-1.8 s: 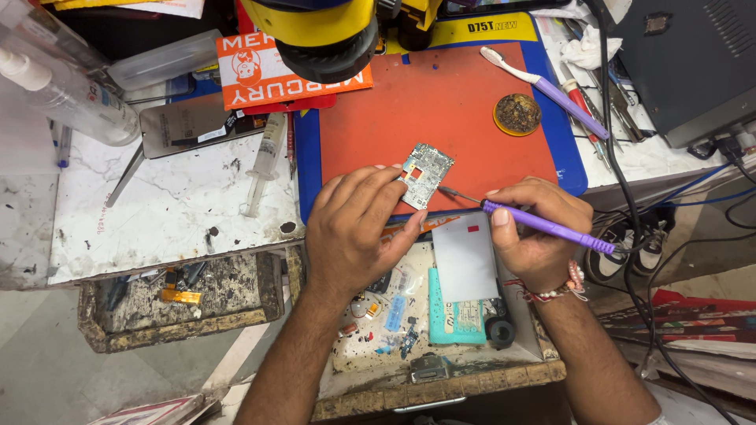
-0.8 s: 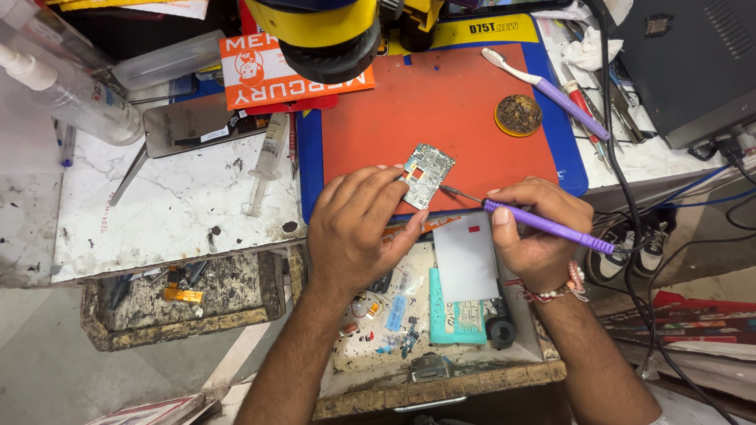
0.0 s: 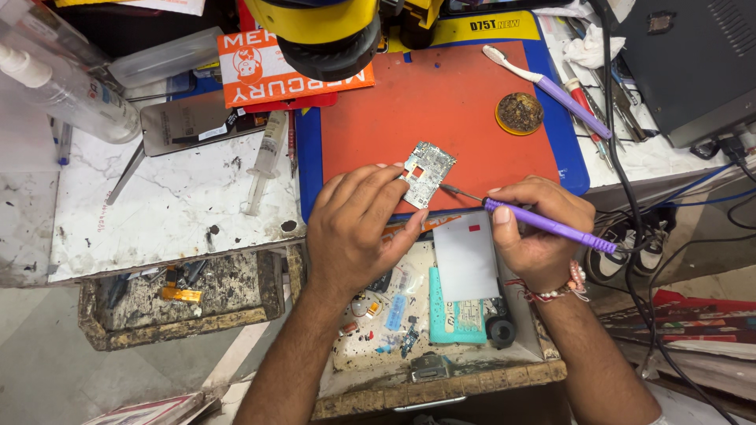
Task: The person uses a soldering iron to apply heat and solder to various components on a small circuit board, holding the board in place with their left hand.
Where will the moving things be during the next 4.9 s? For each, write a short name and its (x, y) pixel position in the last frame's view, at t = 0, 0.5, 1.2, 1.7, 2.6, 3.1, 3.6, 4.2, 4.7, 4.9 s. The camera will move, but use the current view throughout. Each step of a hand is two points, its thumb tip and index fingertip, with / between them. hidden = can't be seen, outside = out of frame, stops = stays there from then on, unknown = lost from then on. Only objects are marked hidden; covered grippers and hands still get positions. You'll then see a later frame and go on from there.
small circuit board: (426, 175) (423, 174) (420, 186) (417, 191) stops
purple soldering iron: (533, 220) (540, 220) (541, 220) (547, 225) stops
left hand: (421, 213)/(403, 185) (410, 210)/(401, 164) (409, 208)/(398, 157) (414, 210)/(411, 175) (412, 212)/(412, 181) stops
right hand: (497, 202)/(499, 196) (507, 199)/(509, 192) (508, 200)/(510, 194) (512, 204)/(513, 203) stops

